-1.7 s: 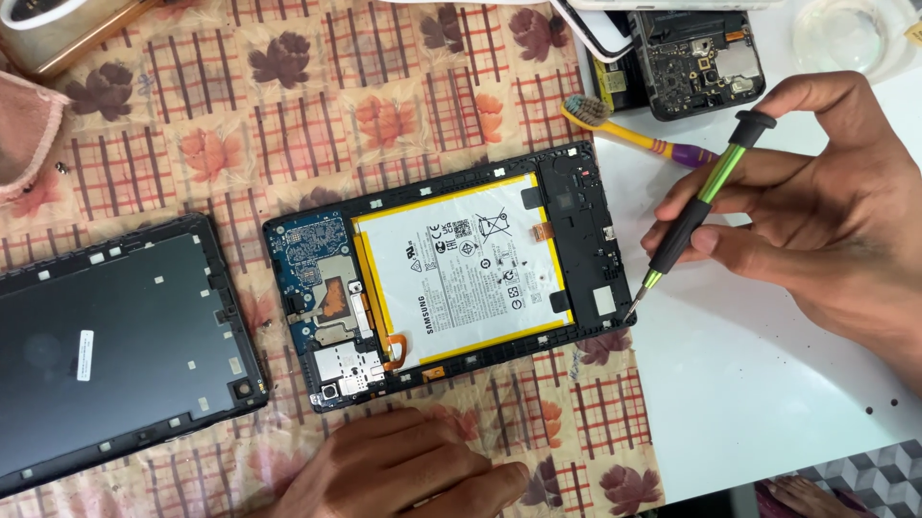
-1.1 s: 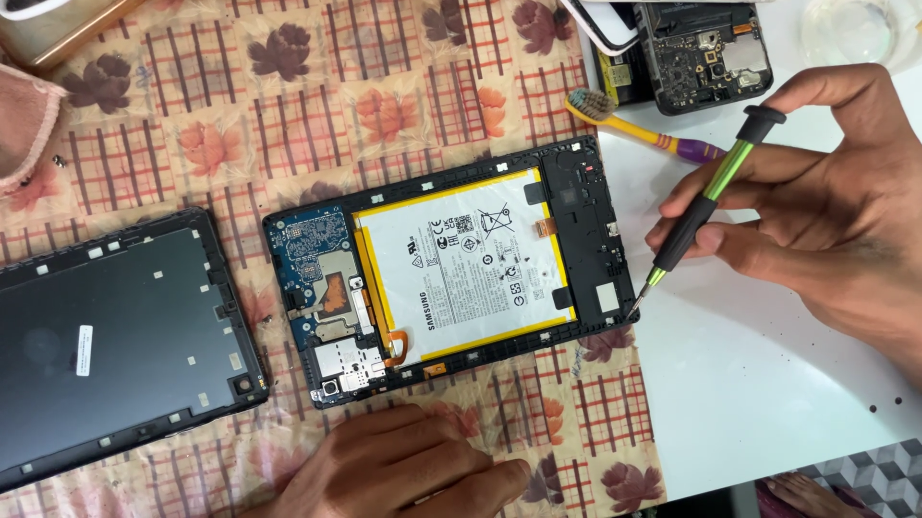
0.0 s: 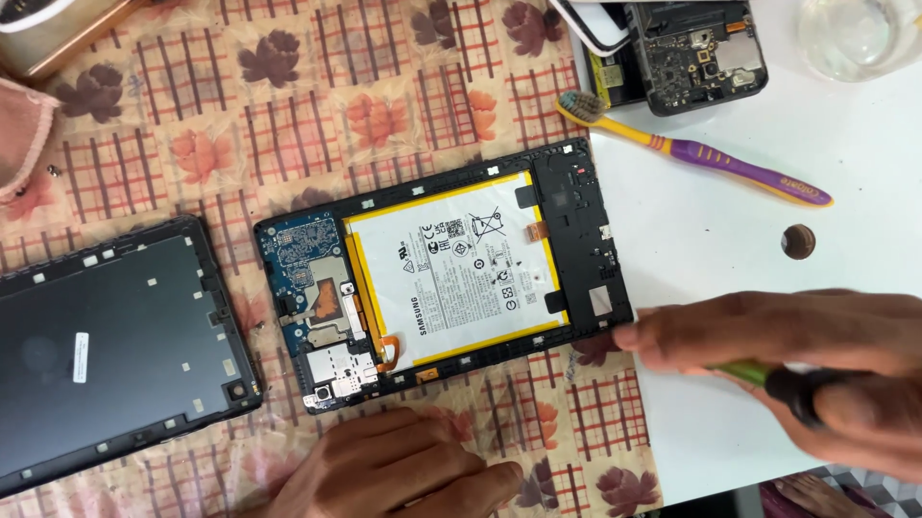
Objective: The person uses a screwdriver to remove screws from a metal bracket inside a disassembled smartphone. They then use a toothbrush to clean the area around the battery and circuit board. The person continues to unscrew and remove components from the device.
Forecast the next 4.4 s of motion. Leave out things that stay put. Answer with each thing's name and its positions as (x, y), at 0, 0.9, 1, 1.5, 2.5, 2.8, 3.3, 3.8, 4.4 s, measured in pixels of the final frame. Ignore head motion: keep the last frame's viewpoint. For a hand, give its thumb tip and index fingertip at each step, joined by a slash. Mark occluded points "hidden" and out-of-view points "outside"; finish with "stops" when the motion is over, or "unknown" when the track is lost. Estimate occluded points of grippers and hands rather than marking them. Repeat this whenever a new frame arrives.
green and black precision screwdriver: (749, 373) (742, 316) (721, 327) (746, 318) (651, 342) (719, 315) (725, 370) (708, 286) (624, 229)
left hand: (498, 502)/(504, 469) (502, 496)/(510, 466) (509, 492)/(512, 464) (507, 500)/(515, 466) (560, 468)/(571, 363) (538, 447)/(542, 399) (502, 464)/(533, 426) (511, 469)/(535, 408) (520, 458)/(538, 396)
right hand: (815, 380)/(683, 347) (773, 331)/(714, 305) (817, 331)/(702, 320) (788, 327)/(717, 306) (702, 382)/(636, 322) (785, 309)/(716, 296) (796, 397)/(664, 328) (766, 253)/(671, 313) (608, 251)/(730, 205)

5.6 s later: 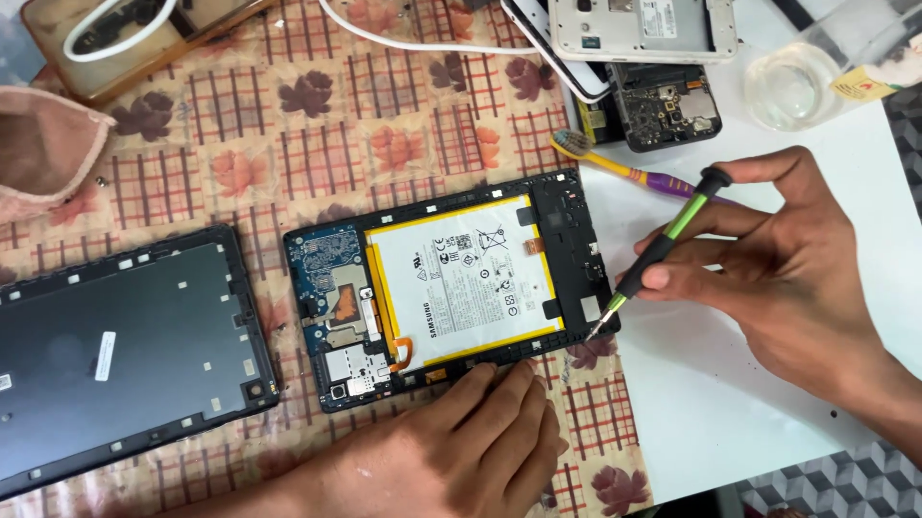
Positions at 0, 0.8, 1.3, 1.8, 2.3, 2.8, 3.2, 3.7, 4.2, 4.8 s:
green and black precision screwdriver: (658, 248) (644, 250) (656, 253) (662, 277) (666, 280) (665, 284) (663, 292) (672, 306) (668, 306) (682, 307)
left hand: (509, 466)/(527, 408) (509, 481)/(536, 424) (548, 449)/(540, 386) (513, 459)/(525, 413) (512, 461)/(526, 412) (521, 453)/(536, 403) (518, 442)/(518, 400) (523, 442)/(525, 393) (518, 446)/(527, 393) (520, 449)/(528, 412)
right hand: (676, 277)/(718, 184) (652, 274)/(704, 181) (663, 276)/(731, 181) (666, 306)/(716, 210) (669, 305)/(744, 182) (660, 312)/(696, 214) (662, 325)/(692, 234) (669, 340)/(707, 251) (669, 343)/(724, 240) (660, 319)/(682, 279)

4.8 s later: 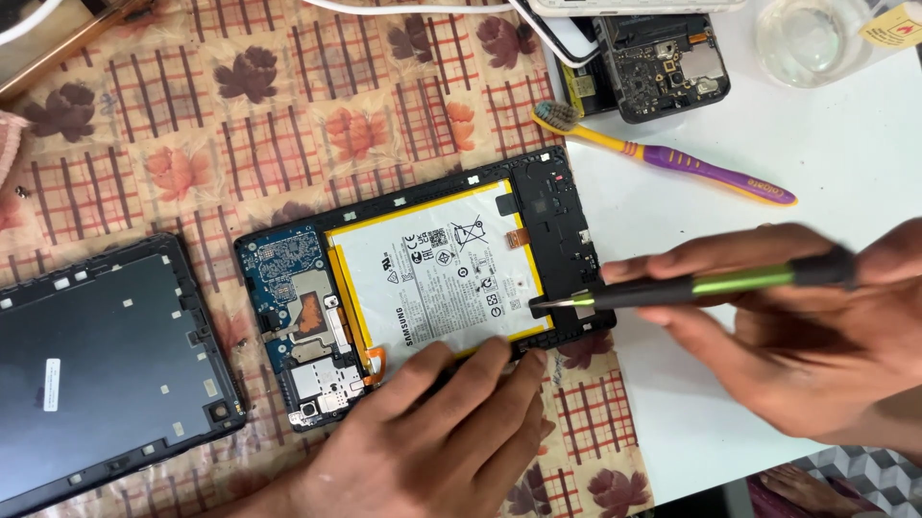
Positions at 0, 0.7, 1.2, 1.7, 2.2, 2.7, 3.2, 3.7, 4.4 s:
green and black precision screwdriver: (689, 288) (685, 323) (671, 333) (664, 327) (682, 333) (684, 342) (681, 342) (689, 342) (720, 329)
left hand: (517, 443)/(525, 405) (498, 357)/(501, 323) (496, 350)/(502, 325) (499, 360)/(508, 330) (512, 368)/(507, 338) (495, 370)/(503, 344) (496, 373)/(505, 347) (502, 375)/(506, 342) (502, 375)/(515, 324)
right hand: (665, 301)/(688, 258) (668, 337)/(721, 267) (656, 362)/(649, 302) (657, 361)/(638, 308) (720, 363)/(664, 324) (711, 366)/(649, 327) (678, 381)/(650, 320) (715, 368)/(653, 327) (684, 352)/(691, 301)

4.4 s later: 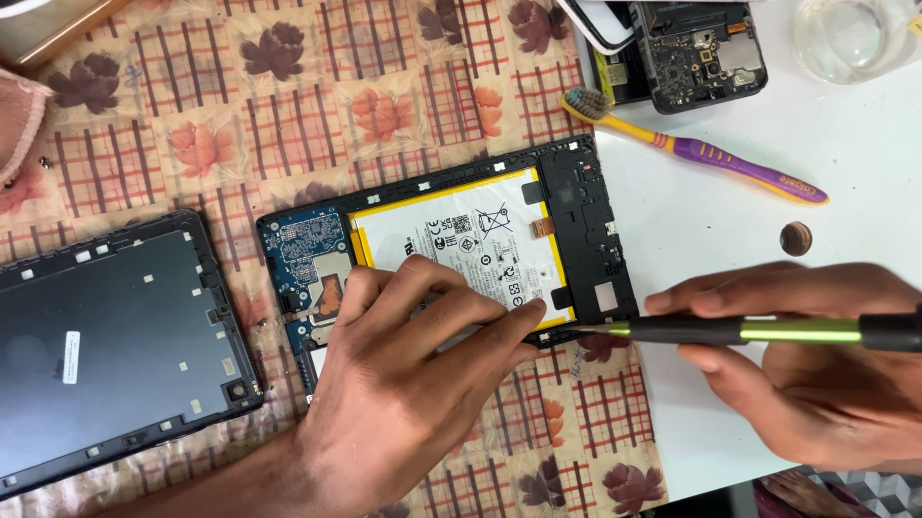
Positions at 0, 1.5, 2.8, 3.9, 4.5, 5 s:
green and black precision screwdriver: (738, 329) (679, 340) (659, 299) (640, 289) (632, 219) (675, 169)
left hand: (515, 368)/(531, 317) (518, 386)/(539, 351) (533, 366)/(560, 327) (533, 354)/(563, 322) (529, 361)/(561, 327) (517, 323)/(503, 265)
right hand: (699, 352)/(709, 300) (743, 335)/(652, 324) (636, 346)/(644, 293) (654, 345)/(694, 256) (685, 202)/(644, 278) (655, 220)/(760, 29)

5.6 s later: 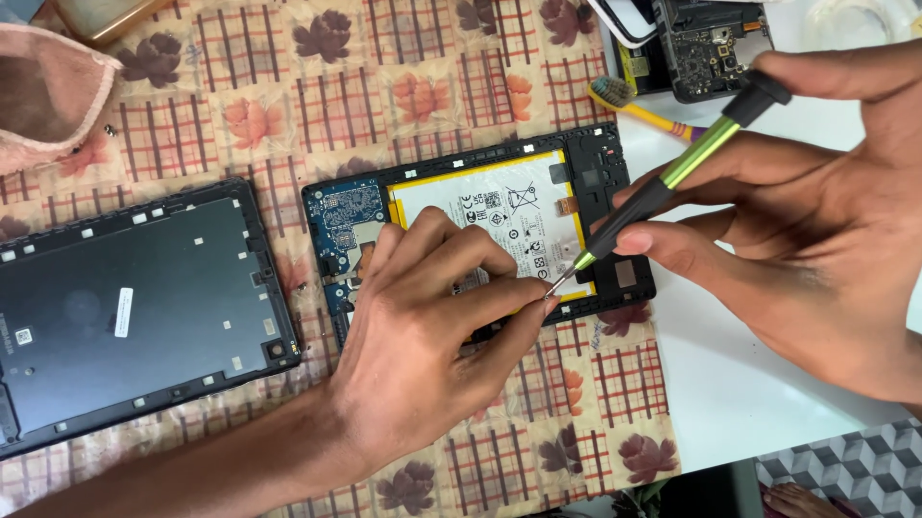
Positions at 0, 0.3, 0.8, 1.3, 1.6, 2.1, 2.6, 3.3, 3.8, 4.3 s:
green and black precision screwdriver: (666, 183) (671, 192) (672, 199) (673, 209) (663, 260) (752, 163) (727, 45) (693, 46) (689, 39) (693, 32)
left hand: (531, 311)/(538, 294) (533, 316)/(541, 295) (530, 316)/(541, 298) (532, 319)/(538, 302) (528, 318)/(536, 298) (557, 333)/(546, 287) (546, 371)/(554, 353) (538, 379)/(547, 362) stops
right hand: (657, 234)/(723, 90) (666, 238)/(781, 49) (664, 251)/(784, 64) (654, 271)/(666, 183) (735, 219)/(615, 259) (676, 203)/(680, 155) (732, 95)/(756, 77) (689, 93)/outside (688, 68)/outside (700, 63)/outside

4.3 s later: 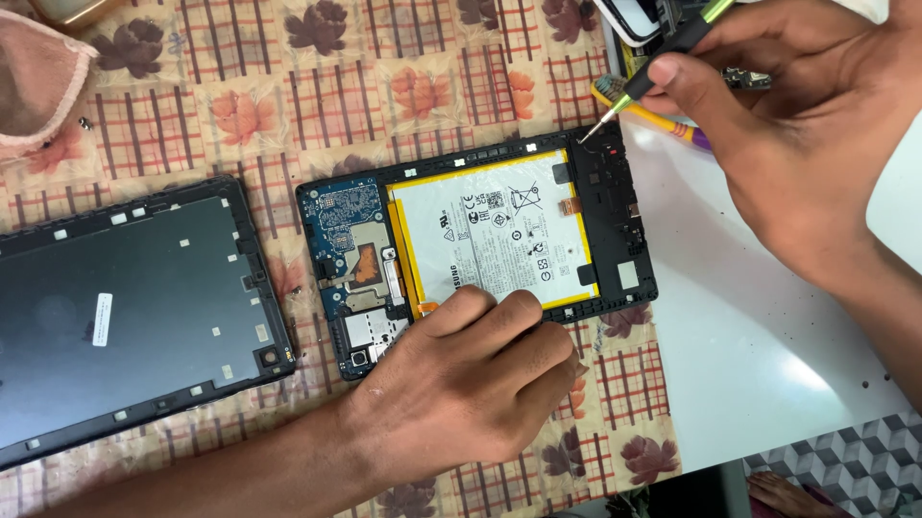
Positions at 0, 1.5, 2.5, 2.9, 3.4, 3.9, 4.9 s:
green and black precision screwdriver: (691, 32) (690, 24) (683, 81) (676, 160) (600, 278) (575, 285) (710, 238)
left hand: (538, 382)/(547, 369) (534, 381)/(542, 372) (549, 321)/(539, 238) (554, 330)/(539, 273) (521, 298)/(527, 282) (518, 299)/(525, 279) (545, 347)/(544, 320)
right hand: (697, 63)/outside (694, 51)/outside (680, 98)/(701, 56) (661, 204)/(797, 29) (606, 303)/(699, 173) (588, 317)/(651, 207) (686, 292)/(688, 216)

